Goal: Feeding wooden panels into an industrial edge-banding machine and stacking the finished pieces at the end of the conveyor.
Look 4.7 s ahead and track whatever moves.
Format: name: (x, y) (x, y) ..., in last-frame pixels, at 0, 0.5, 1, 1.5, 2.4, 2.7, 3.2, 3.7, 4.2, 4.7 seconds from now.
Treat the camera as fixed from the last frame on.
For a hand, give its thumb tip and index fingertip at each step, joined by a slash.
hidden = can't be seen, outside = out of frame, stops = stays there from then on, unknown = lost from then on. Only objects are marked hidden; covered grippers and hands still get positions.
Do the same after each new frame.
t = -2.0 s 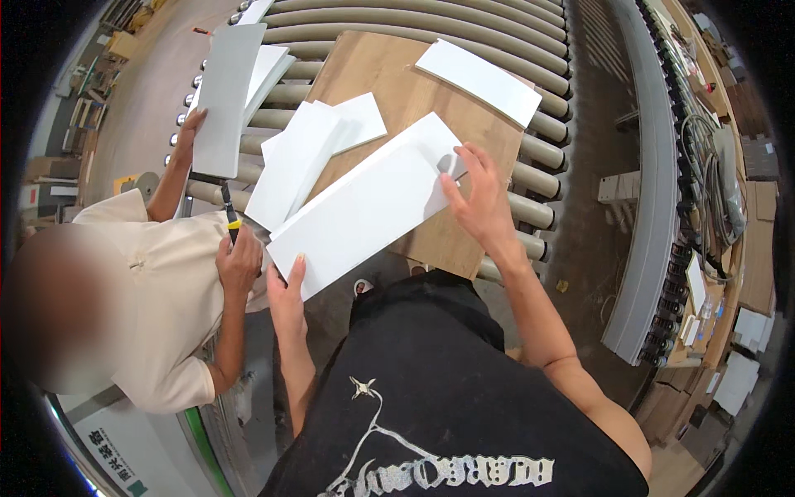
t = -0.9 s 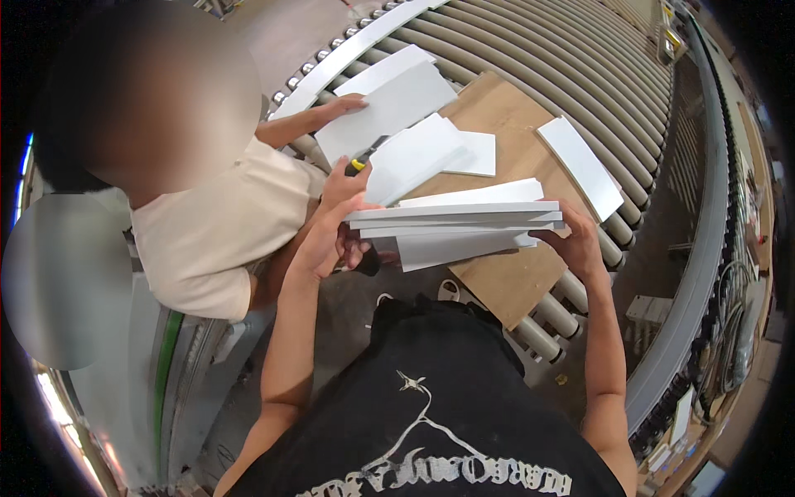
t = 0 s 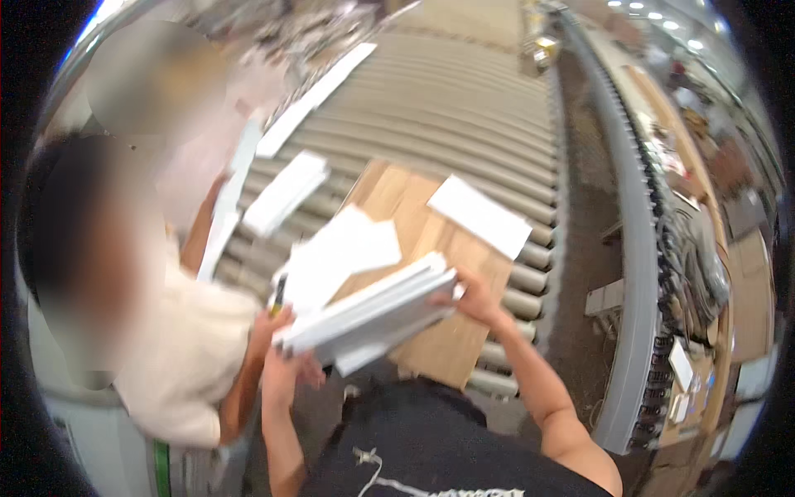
stack of white panels: (369, 311) (375, 303) (373, 316) (384, 311) (384, 318) stops
white rectangular panel: hidden hidden hidden (322, 248) (317, 260) (318, 260) (371, 230) (348, 314) (397, 296) (398, 303)
white rectangular panel: hidden hidden hidden hidden hidden hidden (381, 234) (335, 320) (330, 322) (327, 326)
left hand: (310, 351)/(301, 334) (312, 344)/(311, 330) (310, 359)/(298, 345) (341, 347)/(335, 334) (327, 376)/(322, 365) (324, 376)/(320, 367) (310, 373)/(309, 365) (379, 367)/(332, 307) (290, 324)/(350, 290) (272, 326)/(344, 289)
right hand: (432, 303)/(439, 271) (439, 296)/(432, 274) (452, 319)/(459, 290) (456, 295)/(456, 284) (356, 255)/(317, 228) (359, 260)/(317, 234) (421, 236)/(380, 196) (420, 371)/(401, 300) (444, 307)/(399, 305) (438, 308)/(397, 314)

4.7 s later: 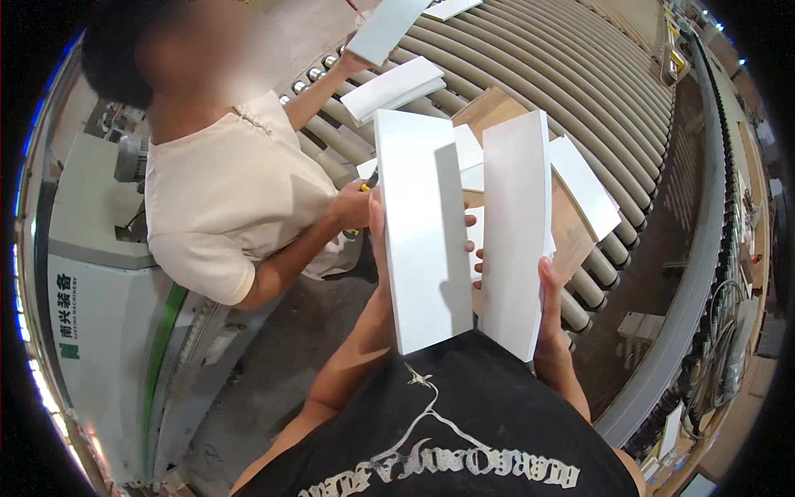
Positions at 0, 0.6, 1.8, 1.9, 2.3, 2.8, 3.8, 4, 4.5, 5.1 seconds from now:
white rectangular panel: (515, 234) (527, 265) (529, 247) (527, 247) (504, 250) (490, 248) (457, 237) (452, 252) stops
white rectangular panel: (424, 230) (473, 246) (419, 243) (418, 243) (445, 257) (479, 247) (455, 245) (453, 257) hidden hidden
left hand: (360, 209)/(456, 197) (485, 208)/(454, 182) (430, 242)/(461, 231) (435, 236)/(464, 225) (467, 225)/(489, 209) (466, 190)/(498, 196) (356, 264)/(366, 263) (362, 268)/(368, 269) (378, 272)/(375, 271) (377, 282)/(374, 279)
right hand: (548, 257)/(494, 246) (546, 272)/(503, 249) (573, 284)/(509, 269) (568, 286)/(505, 271) (513, 287)/(503, 248) (481, 307)/(503, 232) (516, 267)/(486, 201) (506, 281)/(458, 227) (490, 257)/(462, 206) (449, 178)/(410, 139)

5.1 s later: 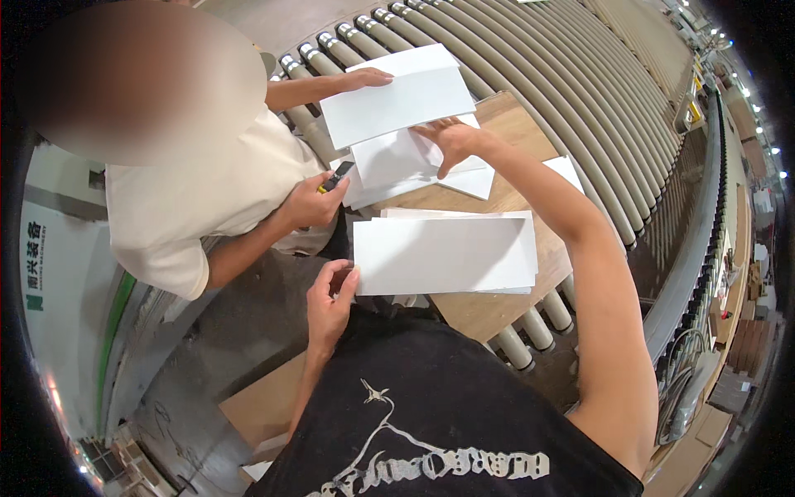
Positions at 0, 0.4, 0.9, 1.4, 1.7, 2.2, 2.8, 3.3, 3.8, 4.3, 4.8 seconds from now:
white rectangular panel: (410, 157) (443, 160) (474, 197) (475, 190) (496, 176) (463, 218) (451, 225) (445, 227) (439, 239) stops
left hand: (355, 272)/(352, 268) (355, 270)/(352, 268) (350, 258)/(354, 261) (334, 253)/(343, 253) (339, 252)/(346, 252) (343, 244)/(351, 244) (351, 235)/(356, 239) (350, 231)/(353, 234) (342, 237)/(345, 244) (346, 226)/(351, 223) (342, 223)/(346, 219)
right hand: (446, 175)/(415, 126) (467, 182)/(443, 132) (533, 246)/(524, 168) (519, 243)/(524, 166) (532, 232)/(545, 160) (487, 261)/(492, 191) (478, 281)/(472, 200) (490, 273)/(461, 200) (473, 292)/(457, 217) (470, 291)/(464, 220) (461, 292)/(458, 215)

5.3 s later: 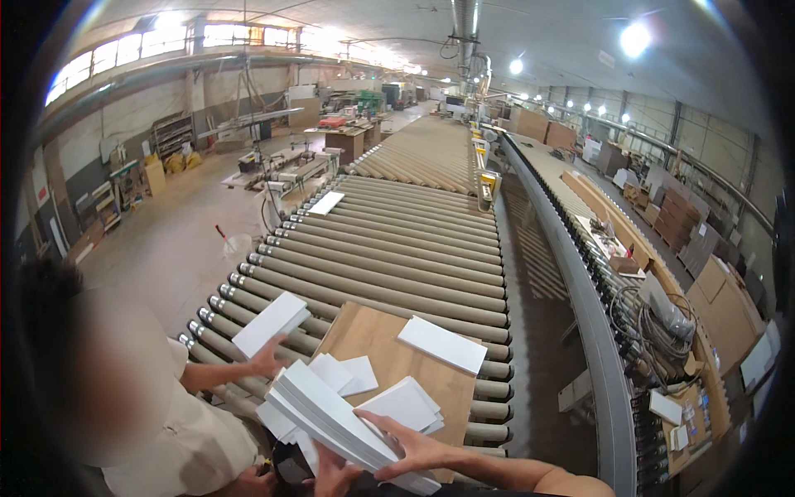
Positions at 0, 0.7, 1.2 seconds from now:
white rectangular panel: (348, 422) (337, 439) (294, 456)
left hand: (352, 460)/(324, 425) (335, 445)/(346, 415) (241, 435)/(282, 405)
right hand: (381, 477)/(363, 412) (399, 453)/(402, 410) (429, 448)/(389, 415)

